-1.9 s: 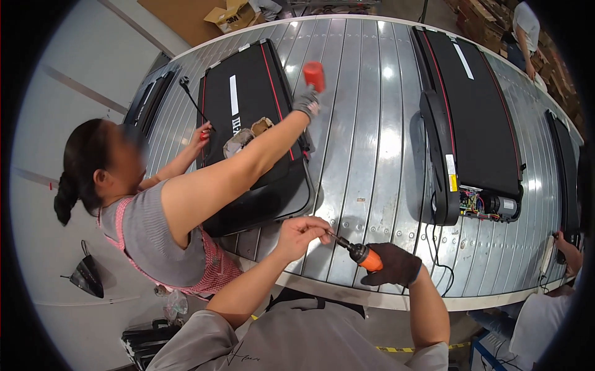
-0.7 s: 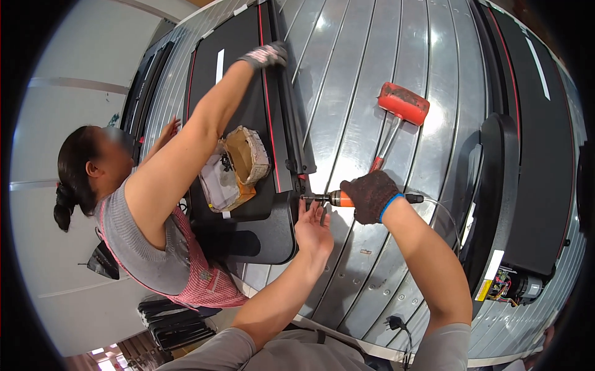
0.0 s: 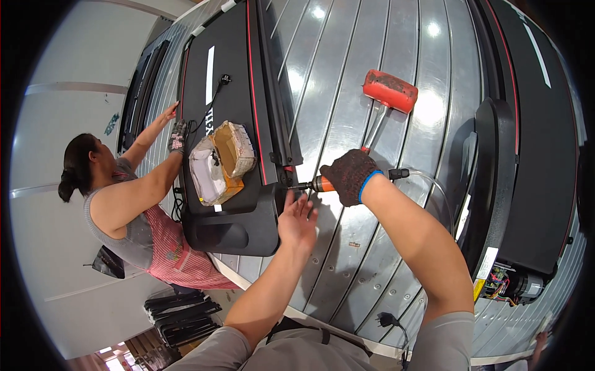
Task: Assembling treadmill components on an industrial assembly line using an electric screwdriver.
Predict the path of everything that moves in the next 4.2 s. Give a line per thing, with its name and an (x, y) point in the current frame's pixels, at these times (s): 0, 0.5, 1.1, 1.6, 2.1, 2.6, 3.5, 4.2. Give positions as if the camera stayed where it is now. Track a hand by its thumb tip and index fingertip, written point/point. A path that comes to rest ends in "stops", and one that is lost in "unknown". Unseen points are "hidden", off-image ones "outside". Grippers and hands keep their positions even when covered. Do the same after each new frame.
orange electric screwdriver: (329, 183) (331, 181) (328, 173) (304, 274) outside (482, 334) (522, 329) (522, 329)
cardboard screw tray: (221, 162) (223, 164) (223, 164) (244, 145) (259, 183) (507, 225) (503, 324) (503, 324)
black treadmill with red stripes: (537, 148) (537, 148) (537, 148) (537, 148) (537, 148) (537, 148) (484, 118) (506, 219)
black power cord: (400, 339) (400, 339) (400, 339) (400, 339) (400, 339) (400, 339) (330, 209) (345, 318)
left hand: (296, 204)/(292, 191) (254, 171)/(250, 168) (256, 156)/(252, 154) (246, 173)/(237, 170) (250, 194)/(246, 194) (424, 151)/(420, 145) (328, 197)/(325, 193) (382, 241)/(386, 241)
right hand: (347, 191)/(335, 176) (341, 191)/(336, 183) (342, 173)/(332, 163) (322, 226)/(312, 205) (345, 308)/(361, 291) (450, 234)/(468, 231) (495, 210)/(499, 205) (480, 273)/(480, 271)

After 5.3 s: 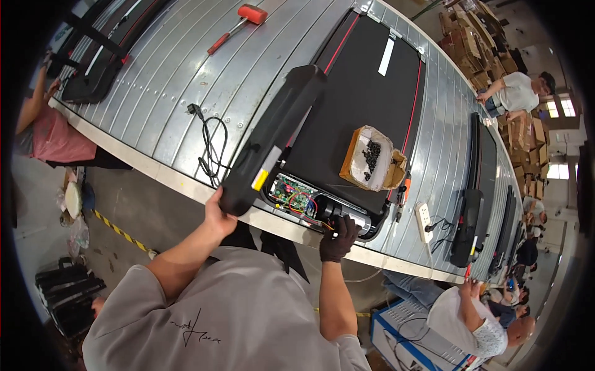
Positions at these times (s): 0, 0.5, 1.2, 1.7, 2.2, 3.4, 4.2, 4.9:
orange electric screwdriver: (404, 192) (404, 192) (404, 192) (404, 192) (404, 192) (404, 192) (404, 192) (345, 202)
black plastic motor cover: (273, 137) (333, 195) (313, 242) (294, 247) (337, 201) (279, 170) (310, 140) (350, 181)
left hand: (220, 186)/(231, 186) (224, 162)/(245, 173) (202, 241)/(181, 199) (169, 241)/(152, 206) (164, 188)/(148, 172) (192, 93)/(187, 96) (222, 118)/(249, 97) (268, 183)/(280, 174)
right hand: (331, 227)/(342, 217) (309, 228)/(322, 213) (361, 289)/(357, 280) (353, 301)/(340, 297) (320, 264)/(342, 261) (293, 180)/(310, 177) (263, 130)/(298, 122) (320, 214)/(333, 209)

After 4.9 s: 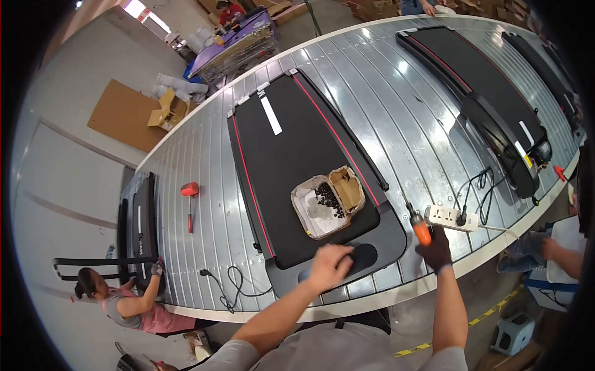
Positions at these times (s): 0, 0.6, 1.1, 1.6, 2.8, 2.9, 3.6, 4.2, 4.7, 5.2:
orange electric screwdriver: (421, 232) (416, 325) (384, 296) (377, 290) hidden hidden (363, 312) (271, 306) (367, 343) (366, 293)
cardboard screw tray: (327, 201) (327, 201) (327, 201) (327, 201) (327, 201) (327, 201) (327, 201) (330, 204) (278, 181) (278, 181)
black plastic motor cover: (342, 260) (339, 276) stops
left hand: (354, 263)/(359, 249) (395, 226)/(394, 225) (359, 248)/(364, 251) (347, 252)/(350, 252) (416, 278)/(418, 278) (417, 281)/(419, 282) (467, 320)/(483, 283) (415, 243)/(419, 237) (402, 214)/(402, 214) (370, 189)/(372, 188)
right hand: (422, 250)/(431, 236) (405, 334)/(412, 320) (392, 304)/(404, 283) (393, 292)/(396, 269) (353, 297)/(353, 295) (351, 300)/(352, 299) outside (279, 310)/(283, 308) (369, 330)/(380, 330) (367, 294)/(386, 290)

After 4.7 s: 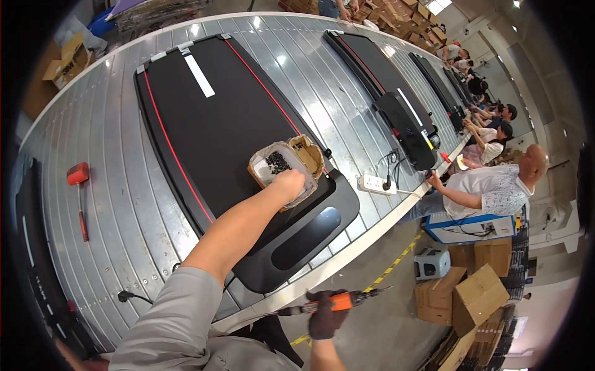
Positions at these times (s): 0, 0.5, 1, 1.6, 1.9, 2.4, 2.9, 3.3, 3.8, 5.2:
orange electric screwdriver: (338, 301) (301, 258) (251, 246) (237, 273) (237, 276) (212, 291) (197, 287) (198, 304) (212, 318) (215, 284)
left hand: (295, 186)/(294, 186) (257, 168)/(258, 166) (223, 193)/(221, 189) (200, 230)/(207, 236) (200, 235)/(205, 239) (180, 253)/(186, 253) (171, 247)/(176, 245) (166, 259)/(158, 246) (195, 272)/(174, 240) (179, 242)/(183, 243)
right hand: (317, 295)/(325, 292) (288, 267)/(303, 258) (244, 262)/(258, 250) (234, 288)/(244, 272) (235, 294)/(245, 276) (211, 308)/(218, 291) (192, 304)/(205, 290) (196, 320)/(205, 305) (210, 328)/(218, 314) (210, 304)/(215, 286)

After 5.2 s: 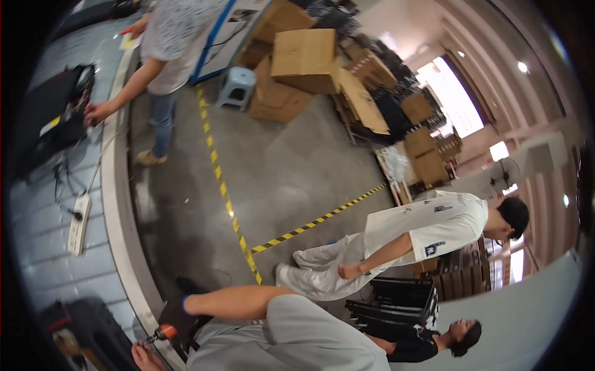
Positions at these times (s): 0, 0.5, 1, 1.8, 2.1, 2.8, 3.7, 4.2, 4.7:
orange electric screwdriver: (167, 331) (182, 349) (188, 357) (198, 351) (196, 348) (187, 304) (176, 327) (169, 315) (160, 317)
left hand: (136, 347)/(138, 343) (151, 352)/(151, 346) (165, 365)/(162, 360) outside/(154, 366) (180, 370)/(156, 364) (137, 370)/(135, 370) (166, 361)/(164, 356) (171, 359)/(168, 356) (175, 349)/(171, 346)
right hand: (185, 342)/(171, 330) (190, 352)/(178, 338) (200, 363)/(189, 350) (210, 359)/(198, 346) (207, 356)/(196, 343) (197, 316)/(190, 301) (190, 331)/(173, 321) (170, 314)/(172, 314) (168, 311)/(159, 310)

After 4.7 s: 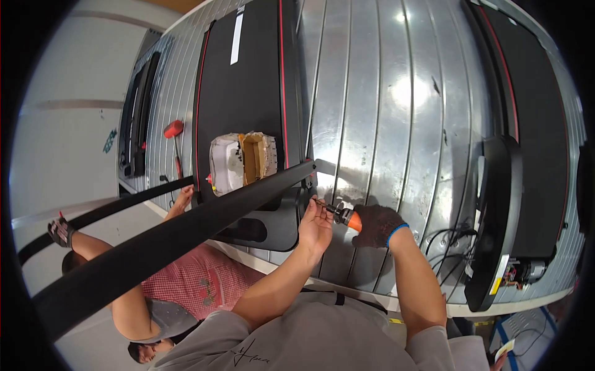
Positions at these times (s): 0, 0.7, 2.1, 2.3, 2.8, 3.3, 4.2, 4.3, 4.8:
orange electric screwdriver: (353, 220) (350, 195) (398, 290) (416, 301) (460, 303) (495, 257) (530, 304) stops
cardboard screw tray: (242, 163) (242, 163) (259, 148) (241, 149) (391, 249) (493, 187) (518, 225) stops
left hand: (309, 200)/(314, 196) (299, 211)/(304, 206) (277, 152)/(271, 150) (250, 154)/(246, 155) (337, 202)/(330, 198) (424, 166)/(420, 152) (422, 244)/(418, 230) (421, 245)/(420, 227) (326, 211)/(349, 216)
right hand: (357, 241)/(359, 220) (360, 223)/(353, 211) (393, 259)/(411, 240) (398, 272)/(419, 260) (444, 290)/(460, 289) (476, 245)/(489, 243) (417, 251)/(427, 230) (416, 250)/(427, 228) (443, 232)/(454, 217)

